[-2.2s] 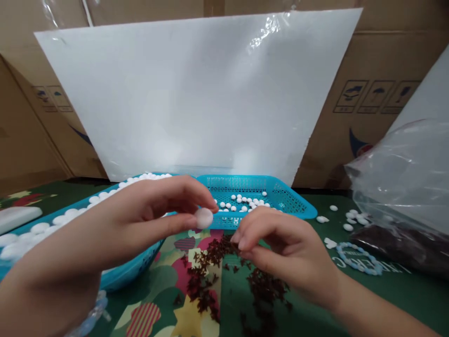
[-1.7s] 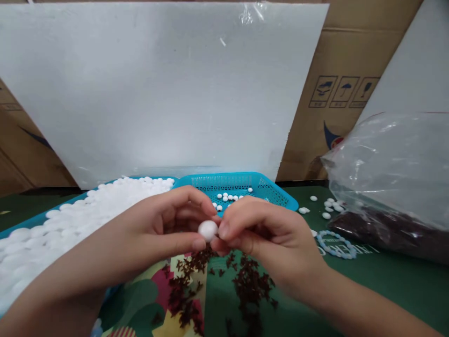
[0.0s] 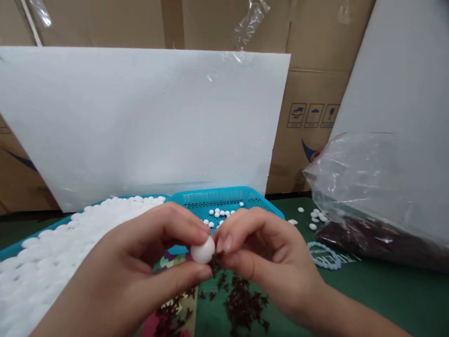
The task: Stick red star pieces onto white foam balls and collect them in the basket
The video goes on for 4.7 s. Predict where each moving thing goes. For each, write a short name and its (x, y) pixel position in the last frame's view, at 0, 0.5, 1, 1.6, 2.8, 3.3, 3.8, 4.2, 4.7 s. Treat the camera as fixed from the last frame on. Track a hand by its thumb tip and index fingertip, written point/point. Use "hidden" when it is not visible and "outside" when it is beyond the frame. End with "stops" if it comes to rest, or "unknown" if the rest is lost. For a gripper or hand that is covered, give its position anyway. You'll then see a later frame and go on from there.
white foam ball: (203, 249) (211, 250) (219, 250) (215, 245) (232, 198) hidden hidden hidden hidden
small red star piece: (217, 254) (227, 251) (231, 256) hidden hidden hidden hidden hidden hidden
right hand: (217, 254)/(240, 273) (226, 246)/(255, 260) (227, 246)/(265, 244) (216, 271)/(229, 227) (236, 204)/(232, 199) (223, 241)/(212, 241) (218, 298)/(212, 303) (223, 263)/(212, 274) (221, 268)/(205, 264)

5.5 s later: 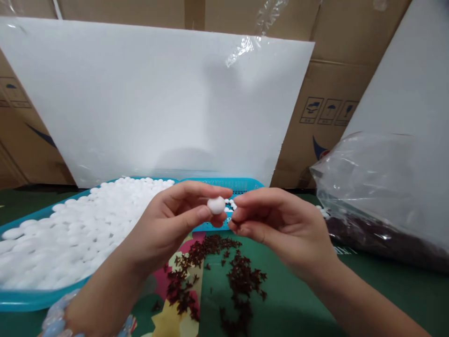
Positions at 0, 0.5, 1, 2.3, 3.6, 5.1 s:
white foam ball: (216, 204) (220, 217) (220, 222) (224, 229) hidden (241, 231)
small red star piece: (232, 226) (234, 227) (232, 234) (236, 241) (250, 252) hidden
left hand: (216, 205)/(218, 195) (223, 226)/(224, 207) (219, 238)/(225, 219) (226, 244)/(234, 231) unknown
right hand: (236, 229)/(242, 207) (235, 238)/(248, 208) (232, 246)/(251, 210) (234, 250)/(254, 218) unknown

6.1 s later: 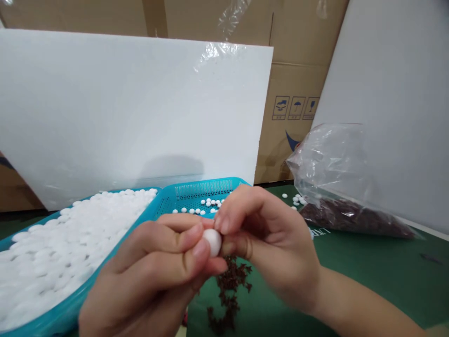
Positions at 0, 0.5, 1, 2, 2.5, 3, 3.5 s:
white foam ball: (211, 242) (199, 237) hidden hidden hidden hidden hidden
small red star piece: (222, 245) (199, 253) hidden hidden hidden hidden hidden
right hand: (210, 235)/(237, 254) (189, 268)/(219, 242) (170, 272)/(185, 226) (228, 199)/(216, 183) (215, 282)/(203, 274) (208, 278)/(202, 271) (162, 315)/(126, 331)

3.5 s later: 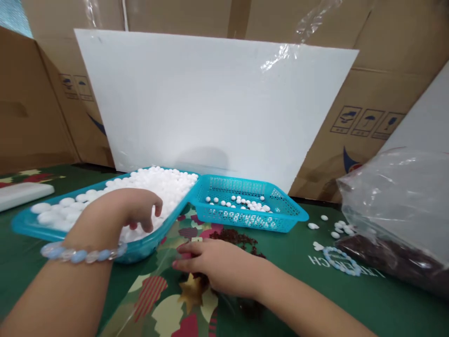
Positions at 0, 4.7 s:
right hand: (200, 272)/(173, 271) (287, 247)/(255, 249)

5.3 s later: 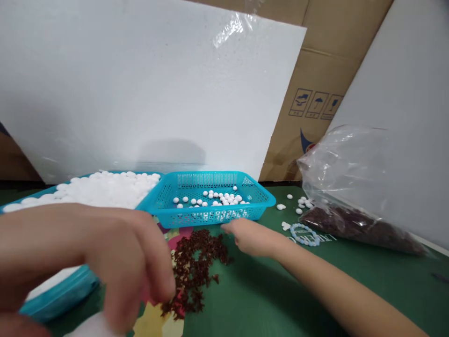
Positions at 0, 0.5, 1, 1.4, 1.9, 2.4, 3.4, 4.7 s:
white foam ball: hidden (189, 208) (182, 193) (201, 205) (201, 213) (206, 212) hidden (207, 226)
small red star piece: hidden hidden (232, 207) (234, 214) (245, 215) (226, 228) hidden (220, 229)
right hand: (241, 237)/(222, 235) (226, 219)/(212, 207) (231, 208)/(216, 211) (232, 216)/(229, 209) unknown

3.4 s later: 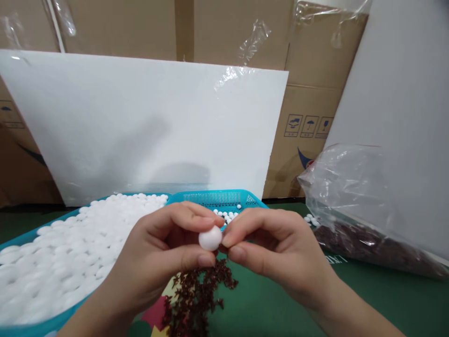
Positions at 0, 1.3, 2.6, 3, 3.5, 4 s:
white foam ball: (210, 237) (210, 243) (212, 226) (211, 228) (216, 208) (237, 208)
small red star piece: (223, 248) (221, 246) (217, 240) (211, 242) (214, 216) hidden
left hand: (212, 257)/(207, 234) (212, 247)/(225, 252) (213, 242)/(202, 201) (205, 237)/(192, 197) (190, 215)/(185, 195) (128, 249)/(135, 253)
right hand: (224, 256)/(227, 263) (216, 241)/(227, 251) (211, 235)/(218, 224) (211, 237)/(211, 220) (220, 214)/(213, 209) (235, 207)/(234, 208)

